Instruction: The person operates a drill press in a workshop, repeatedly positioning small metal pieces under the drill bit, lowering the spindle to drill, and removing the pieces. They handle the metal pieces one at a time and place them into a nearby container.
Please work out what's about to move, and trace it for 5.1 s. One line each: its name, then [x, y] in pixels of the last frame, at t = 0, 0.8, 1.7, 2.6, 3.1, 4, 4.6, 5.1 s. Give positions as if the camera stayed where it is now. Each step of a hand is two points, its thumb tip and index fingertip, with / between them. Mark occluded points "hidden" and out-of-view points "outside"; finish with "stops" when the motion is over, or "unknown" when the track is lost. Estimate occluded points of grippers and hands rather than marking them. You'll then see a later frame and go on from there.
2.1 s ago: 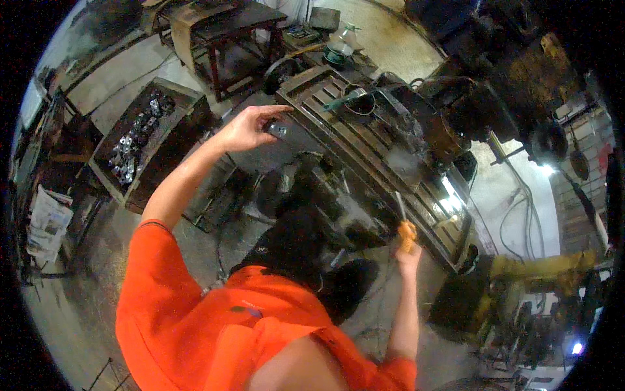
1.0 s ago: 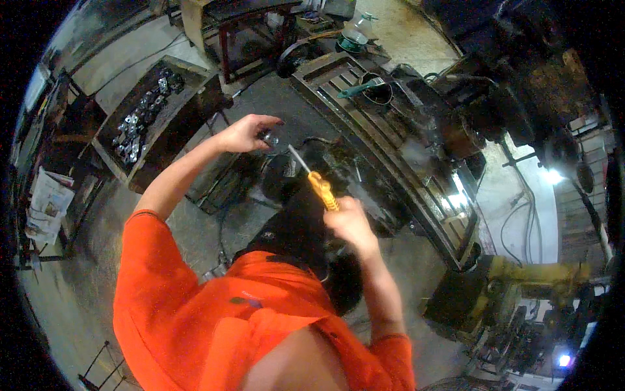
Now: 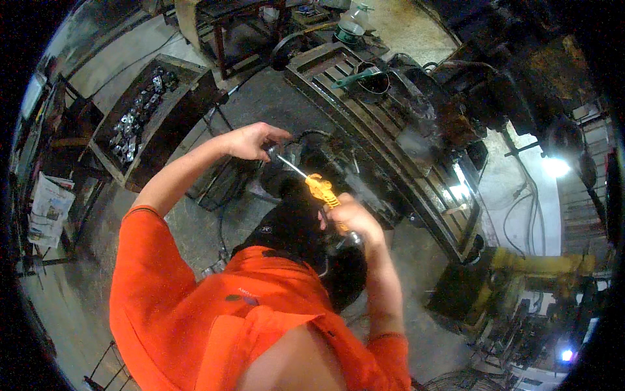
yellow air blow gun: [319, 189] [326, 201] [327, 198] [431, 217] [415, 216] stops
small metal piece: [272, 152] [283, 148] [286, 149] [304, 162] [351, 184] [370, 209] stops
left hand: [268, 160]/[291, 137] [279, 162]/[298, 134] [283, 162]/[301, 137] [301, 169]/[312, 155] [348, 192]/[359, 176] [363, 211]/[373, 200] [362, 212]/[363, 205] [343, 190]/[347, 183]
right hand: [330, 214]/[323, 216] [335, 229]/[324, 224] [336, 228]/[324, 220] [415, 231]/[414, 223] [386, 244]/[387, 235] [358, 239]/[363, 216] [361, 239]/[363, 220] [357, 239]/[359, 219]

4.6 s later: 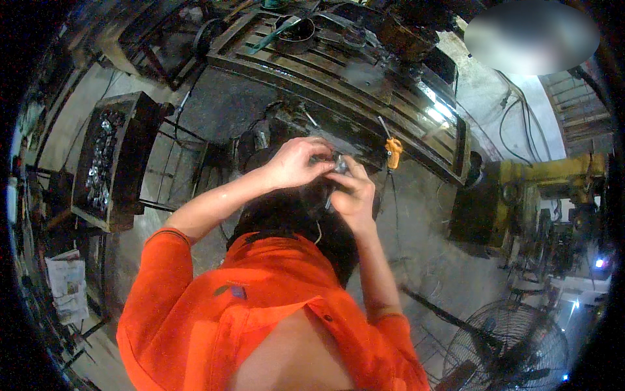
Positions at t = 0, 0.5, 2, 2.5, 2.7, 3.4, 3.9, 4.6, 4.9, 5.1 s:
yellow air blow gun: [394, 151] [394, 151] [394, 151] [394, 151] [394, 151] [388, 150] [395, 131] [407, 84] [402, 102] [408, 85]
small metal piece: [339, 164] [334, 164] [318, 174] [334, 154] [342, 147] [306, 113] [290, 116] [300, 109] [320, 108] [337, 102]
left hand: [327, 165]/[327, 157] [300, 149]/[302, 141] [256, 167]/[254, 156] [327, 170]/[327, 148] [343, 156]/[339, 142] [313, 120]/[302, 113] [294, 122]/[282, 122] [303, 117]/[294, 111] [323, 116]/[314, 108] [338, 112]/[329, 103]
right hand: [337, 194]/[332, 173] [333, 195]/[327, 173] [331, 182]/[321, 176] [341, 170]/[333, 160] [348, 167]/[345, 148] [385, 171]/[385, 169] [401, 158]/[409, 151] [407, 106]/[414, 110] [404, 121]/[412, 124] [407, 105]/[413, 109]

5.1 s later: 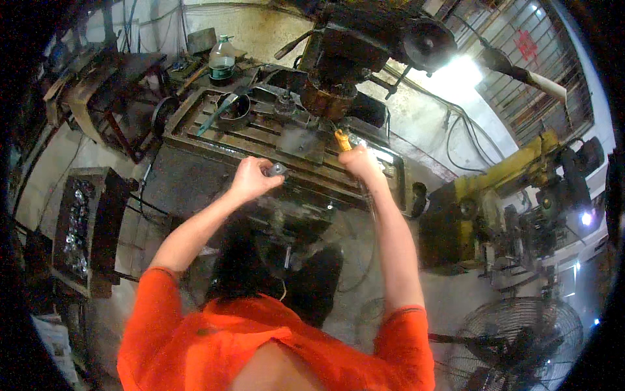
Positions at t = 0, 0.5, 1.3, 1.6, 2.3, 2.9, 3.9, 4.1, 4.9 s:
yellow air blow gun: [342, 140] [333, 149] [335, 150] [336, 171] [340, 205] stops
small metal piece: [276, 170] [260, 175] [260, 177] [262, 173] [295, 148] [308, 132] [314, 125] stops
drill press feed lever: [516, 73] [516, 73] [516, 73] [516, 73] [516, 73] [516, 73] [524, 87] [501, 108] [500, 108]
left hand: [278, 179]/[270, 172] [262, 184]/[254, 177] [264, 184]/[255, 177] [265, 182]/[257, 176] [297, 143]/[291, 151] [310, 141]/[294, 138] [315, 133]/[306, 122] [314, 134]/[303, 127] [315, 133]/[302, 127]
right hand: [343, 159]/[350, 161] [339, 168]/[339, 166] [339, 170]/[341, 172] [346, 191]/[351, 192] [351, 226]/[354, 228] [335, 219]/[337, 214] [573, 127]/[566, 109] [550, 162]/[547, 152] [550, 158]/[543, 144]

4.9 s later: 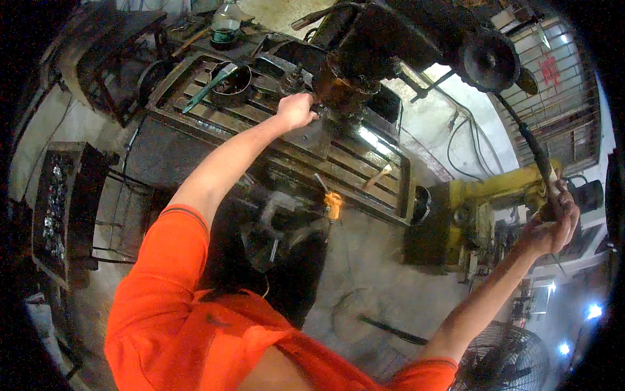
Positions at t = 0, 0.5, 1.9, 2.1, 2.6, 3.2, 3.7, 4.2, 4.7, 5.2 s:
green-handled brush: [209, 87] [209, 87] [219, 79] [214, 77] [296, 105] [301, 108] [298, 120] [301, 126] stops
drill press feed lever: [535, 149] [521, 158] [512, 155] [512, 151] [510, 150] [502, 153] [492, 158] [481, 160] [474, 158] [486, 157]
left hand: [319, 118]/[305, 109] [317, 117]/[303, 107] [216, 95]/[219, 74] [206, 93]/[207, 83] [287, 111]/[284, 108] [292, 111]/[290, 106] [284, 123]/[284, 123] [287, 130]/[287, 126] stops
right hand: [566, 215]/[563, 198] [547, 216]/[543, 212] [529, 220]/[533, 214] [533, 209]/[534, 208] [533, 215]/[529, 217] [511, 226]/[513, 226] [497, 224]/[496, 230] [480, 224]/[479, 231] [471, 225]/[469, 230] [491, 233]/[488, 234]

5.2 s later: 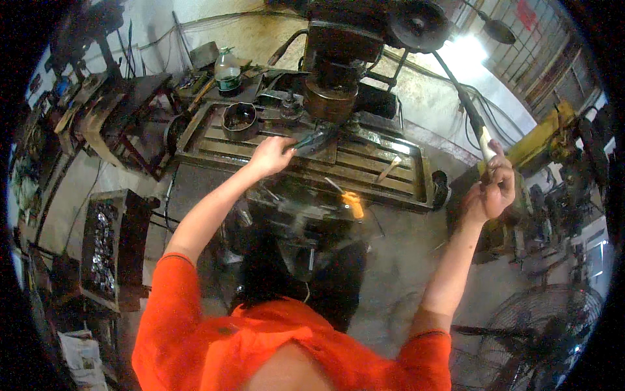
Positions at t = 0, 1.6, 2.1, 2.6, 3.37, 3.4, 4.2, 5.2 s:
yellow air blow gun: [352, 202] [352, 202] [352, 202] [352, 202] [352, 202] [352, 202] [352, 202] [231, 251]
small metal piece: hidden hidden hidden hidden [314, 132] [315, 132] [318, 129] [184, 215]
green-handled brush: [307, 142] [323, 133] [304, 131] [233, 113] [227, 124] stops
drill press feed lever: [472, 112] [520, 62] hidden hidden [518, 40] stops
left hand: [294, 151]/[293, 142] [309, 146]/[310, 136] [290, 145]/[292, 134] [227, 130]/[227, 115] [315, 137]/[300, 134] [317, 136]/[302, 133] [320, 137]/[307, 136] [186, 225]/[180, 209]
right hand: [492, 177]/[492, 181] [567, 88]/[561, 76] unknown

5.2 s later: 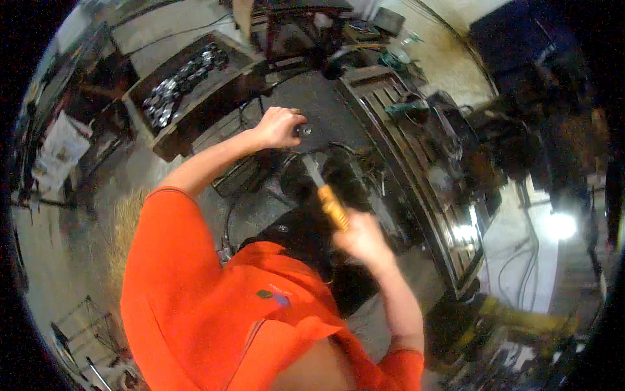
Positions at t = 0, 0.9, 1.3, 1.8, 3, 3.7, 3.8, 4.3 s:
yellow air blow gun: [330, 202] [452, 214] [448, 229] [447, 237] [420, 245] stops
small metal piece: [303, 130] [367, 151] [442, 167] [443, 172] [451, 171] stops
drill press feed lever: [597, 263] [597, 263] [597, 263] [597, 263] [597, 263] [572, 270] stops
left hand: [296, 139]/[303, 122] [352, 158]/[367, 145] [422, 169]/[435, 168] [435, 177]/[435, 165] [446, 178]/[441, 163] stops
right hand: [338, 235]/[342, 225] [437, 232]/[439, 233] [438, 248]/[436, 256] [435, 258]/[434, 260] [452, 281]/[456, 272] [566, 333]/[573, 320] [564, 333]/[569, 322] [559, 329]/[563, 321]

